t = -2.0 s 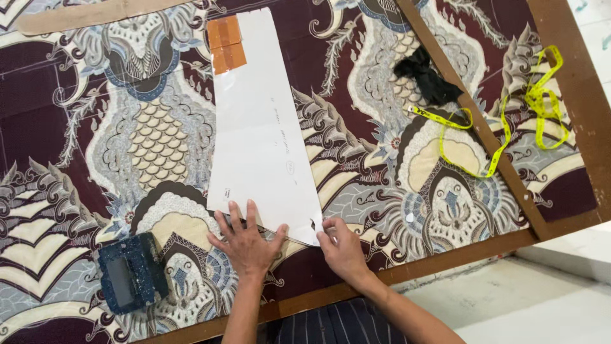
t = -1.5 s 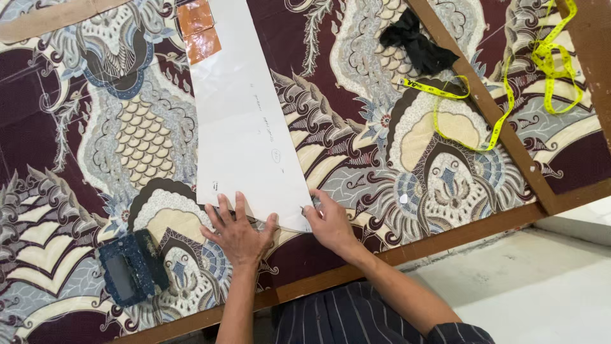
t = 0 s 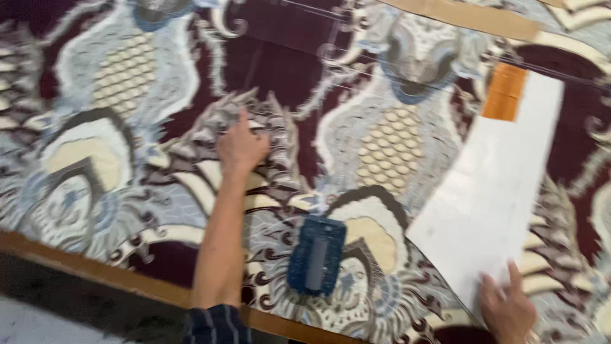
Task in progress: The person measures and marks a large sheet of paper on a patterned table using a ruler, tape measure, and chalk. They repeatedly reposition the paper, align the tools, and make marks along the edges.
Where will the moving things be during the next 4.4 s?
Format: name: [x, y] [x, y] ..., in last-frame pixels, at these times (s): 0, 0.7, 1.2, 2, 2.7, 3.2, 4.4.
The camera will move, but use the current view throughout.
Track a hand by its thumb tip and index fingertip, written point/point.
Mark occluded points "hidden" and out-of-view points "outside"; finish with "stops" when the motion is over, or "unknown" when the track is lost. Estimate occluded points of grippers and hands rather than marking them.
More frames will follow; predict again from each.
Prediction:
white paper sleeve pattern with orange tape: [496, 191] [521, 183] [500, 188] [478, 182] [469, 184] [465, 183] [542, 190]
white tailor's chalk piece: hidden [525, 269] outside outside outside [573, 189] [578, 193]
left hand: [261, 138]/[239, 109] [398, 205]/[384, 183] [460, 258]/[423, 227] [451, 255]/[421, 222] [445, 256]/[413, 226] [436, 256]/[412, 228] [473, 257]/[441, 220]
right hand: [482, 278]/[517, 265] [484, 263]/[520, 247] outside/[608, 259] outside outside [573, 193]/[574, 191] [587, 204]/[585, 199]

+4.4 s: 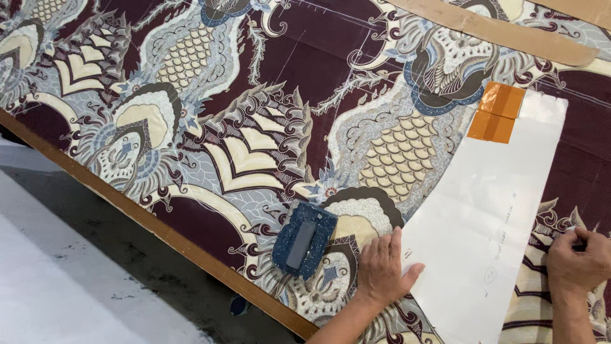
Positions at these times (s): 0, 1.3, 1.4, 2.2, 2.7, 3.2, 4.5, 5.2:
white paper sleeve pattern with orange tape: [492, 215] [492, 208] [494, 208] [528, 227] [511, 239] [517, 240] [508, 243] [514, 241]
white tailor's chalk piece: [571, 232] outside outside outside outside outside outside outside
left hand: [422, 268]/[396, 229] [430, 270]/[402, 231] [431, 270]/[403, 231] [432, 267]/[412, 227] [443, 297]/[428, 253] [447, 302]/[431, 254] [450, 312]/[434, 256] [450, 313]/[436, 257]
right hand: [579, 245]/[577, 239] outside outside outside outside outside outside outside

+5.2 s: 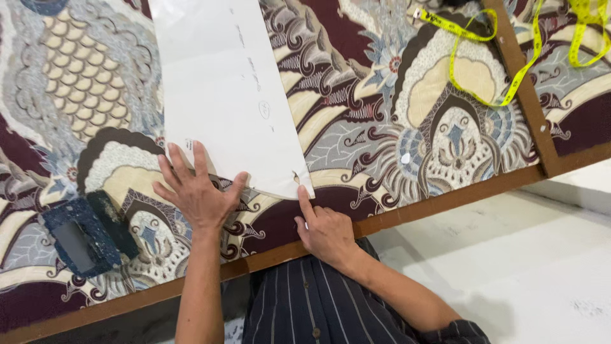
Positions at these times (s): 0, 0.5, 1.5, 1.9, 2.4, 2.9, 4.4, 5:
white paper sleeve pattern with orange tape: [224, 76] [218, 67] [217, 57] [216, 55] [217, 86] [217, 93] [223, 55] [225, 54]
white tailor's chalk piece: [305, 226] [304, 228] [307, 225] [307, 222] [361, 171] [352, 173] outside outside
left hand: [245, 175]/[197, 144] [246, 177]/[200, 144] [248, 176]/[202, 144] [247, 174]/[201, 143] [298, 194]/[278, 162] [297, 193]/[278, 161] [247, 15]/outside [252, 22]/outside
right hand: [298, 222]/[302, 187] [297, 222]/[301, 188] [298, 220]/[301, 185] [297, 220]/[300, 184] [356, 176]/[357, 157] [353, 177]/[351, 171] outside outside

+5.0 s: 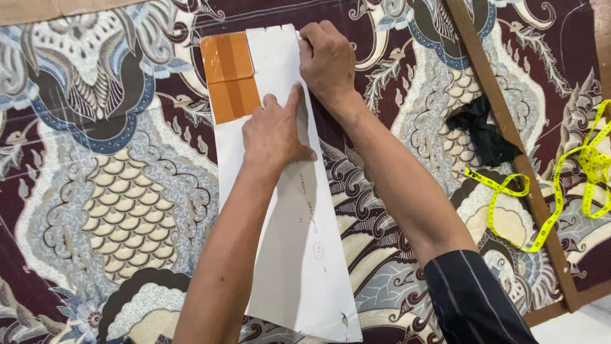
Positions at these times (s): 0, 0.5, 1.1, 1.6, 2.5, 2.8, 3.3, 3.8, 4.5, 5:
white paper sleeve pattern with orange tape: [282, 191] [282, 185] [265, 189] [271, 234] [279, 275] [293, 288] [257, 319] [267, 321] [306, 244] [336, 241]
white tailor's chalk piece: [300, 36] [317, 120] [336, 215] [353, 302] hidden hidden [444, 246] [449, 251] stops
left hand: [312, 163]/[295, 83] [312, 161]/[296, 81] [327, 242]/[322, 230] [350, 301]/[336, 248] outside outside outside outside outside outside/[235, 334]
right hand: [305, 39]/[306, 40] [308, 83]/[315, 86] [349, 239]/[349, 235] outside/[368, 340] outside outside [468, 283]/[470, 267] outside [369, 322]/[373, 324] [400, 289]/[393, 275]

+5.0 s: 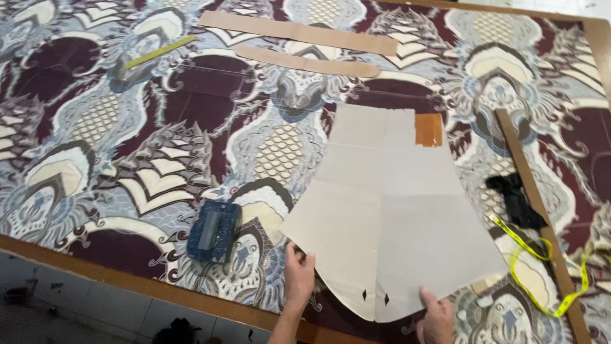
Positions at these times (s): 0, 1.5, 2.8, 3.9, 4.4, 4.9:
white paper sleeve pattern with orange tape: [384, 210] [353, 177] [366, 165] [385, 191] [387, 186] [370, 161]
left hand: [310, 254]/[299, 244] [317, 245]/[300, 228] [347, 261]/[333, 228] [349, 257]/[332, 227] [348, 252]/[333, 224] [361, 245]/[341, 215]
right hand: [426, 290]/[422, 284] [357, 260]/[356, 229] [363, 249]/[366, 218] [447, 263]/[441, 270] [449, 268]/[448, 273] [379, 235]/[386, 204]

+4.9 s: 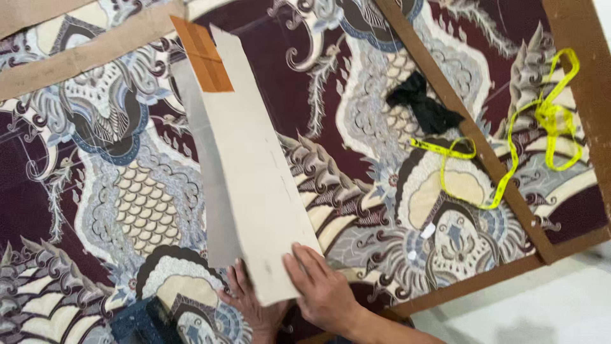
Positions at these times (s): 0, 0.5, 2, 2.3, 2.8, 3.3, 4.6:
white paper sleeve pattern with orange tape: [250, 172] [255, 175] [245, 244] [254, 270] [288, 260] [306, 232] [288, 190]
left hand: [292, 281]/[254, 261] [285, 272]/[265, 255] [286, 270]/[264, 254] [280, 279]/[264, 257] [293, 277]/[259, 257] [292, 278]/[258, 256] [280, 281]/[255, 260]
right hand: [301, 287]/[290, 255] [295, 288]/[283, 253] [289, 290]/[278, 265] [286, 291]/[283, 283] [326, 256]/[331, 253] [386, 231]/[390, 228] [358, 230]/[365, 208]

